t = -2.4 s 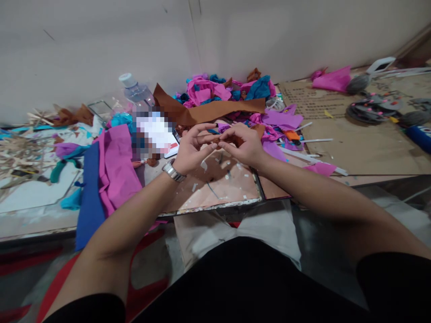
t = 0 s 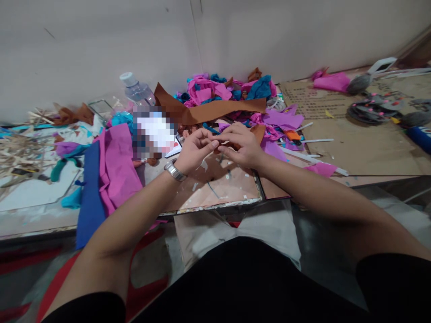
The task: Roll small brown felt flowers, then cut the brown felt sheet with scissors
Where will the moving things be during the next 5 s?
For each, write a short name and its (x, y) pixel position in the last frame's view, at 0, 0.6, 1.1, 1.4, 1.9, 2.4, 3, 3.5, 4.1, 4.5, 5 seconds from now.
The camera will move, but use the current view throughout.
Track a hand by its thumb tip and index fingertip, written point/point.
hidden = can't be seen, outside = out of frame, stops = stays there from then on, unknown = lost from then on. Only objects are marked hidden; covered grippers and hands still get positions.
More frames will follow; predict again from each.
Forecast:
right hand: (217, 150)/(213, 141) (221, 142)/(221, 136) (222, 143)/(222, 136) (219, 147)/(218, 140) (217, 149)/(218, 138) (218, 146)/(221, 145) (218, 145)/(220, 140) (218, 148)/(217, 141) (220, 147)/(220, 138) (220, 146)/(217, 139) (221, 142)/(218, 135)

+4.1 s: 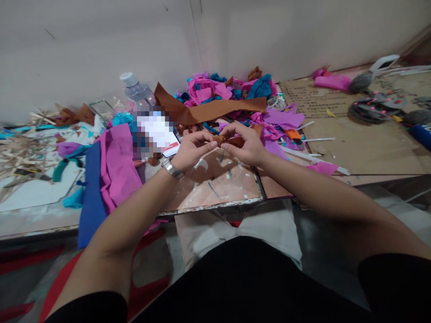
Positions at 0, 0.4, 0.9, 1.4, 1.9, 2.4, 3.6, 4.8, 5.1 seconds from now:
left hand: (218, 144)/(214, 145) (218, 143)/(213, 146) (218, 142)/(211, 140) (217, 143)/(219, 130) (219, 142)/(217, 146) (221, 146)/(219, 133) (216, 140)/(219, 136) stops
right hand: (220, 146)/(220, 138) (220, 145)/(217, 138) (221, 141)/(218, 134) (221, 144)/(217, 136) (219, 146)/(216, 139) (217, 147)/(216, 141) (221, 145)/(222, 146) stops

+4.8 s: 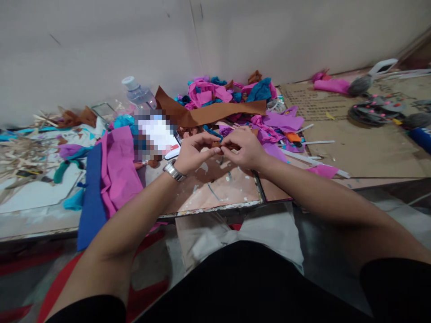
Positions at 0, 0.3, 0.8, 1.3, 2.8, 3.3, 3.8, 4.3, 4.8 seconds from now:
left hand: (221, 152)/(219, 140) (221, 152)/(219, 140) (221, 154)/(221, 141) (220, 151)/(218, 140) (216, 144)/(214, 138) (217, 146)/(217, 140) (219, 151)/(218, 141) (217, 152)/(217, 135) (216, 147)/(216, 147)
right hand: (222, 148)/(223, 149) (223, 149)/(224, 150) (223, 149)/(225, 151) (222, 149)/(223, 151) (220, 143)/(222, 144) (221, 146)/(218, 138) (219, 147)/(224, 146) (220, 151)/(213, 137) (220, 149)/(219, 139)

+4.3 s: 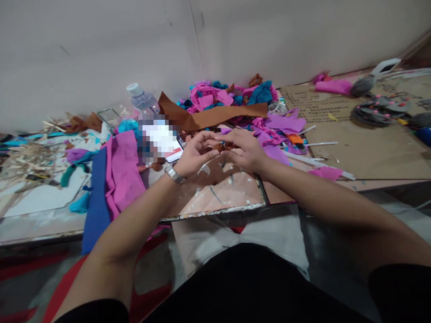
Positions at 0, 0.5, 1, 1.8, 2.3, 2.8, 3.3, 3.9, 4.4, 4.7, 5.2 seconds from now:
left hand: (219, 155)/(218, 138) (218, 150)/(217, 150) (219, 151)/(217, 145) (221, 154)/(219, 142) (218, 149)/(217, 142) (219, 151)/(217, 142) (218, 150)/(216, 142) (218, 151)/(221, 144) (220, 152)/(220, 144) (217, 151)/(216, 141) (216, 150)/(222, 143)
right hand: (222, 154)/(215, 140) (222, 152)/(220, 143) (221, 152)/(221, 143) (218, 157)/(218, 146) (220, 151)/(224, 151) stops

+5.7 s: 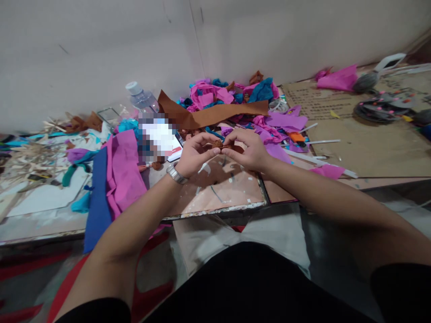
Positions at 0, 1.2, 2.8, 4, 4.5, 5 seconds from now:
left hand: (221, 152)/(218, 141) (212, 141)/(211, 136) (217, 147)/(222, 142) (222, 153)/(220, 143) stops

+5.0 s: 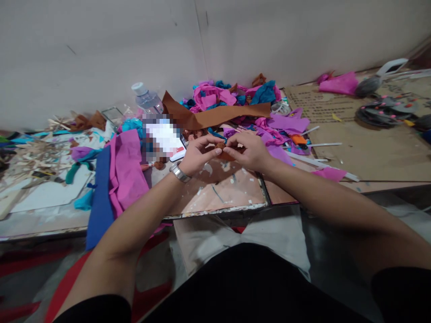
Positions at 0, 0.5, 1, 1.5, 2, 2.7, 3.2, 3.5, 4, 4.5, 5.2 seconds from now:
right hand: (223, 150)/(227, 149) (223, 151)/(225, 150) (223, 152)/(225, 152) (223, 151)/(227, 152) (223, 151)/(226, 151) (224, 152)/(225, 150) (225, 151)/(227, 151) (225, 152)/(227, 152) (224, 151)/(227, 152) (224, 151)/(225, 151) (224, 152)/(221, 142)

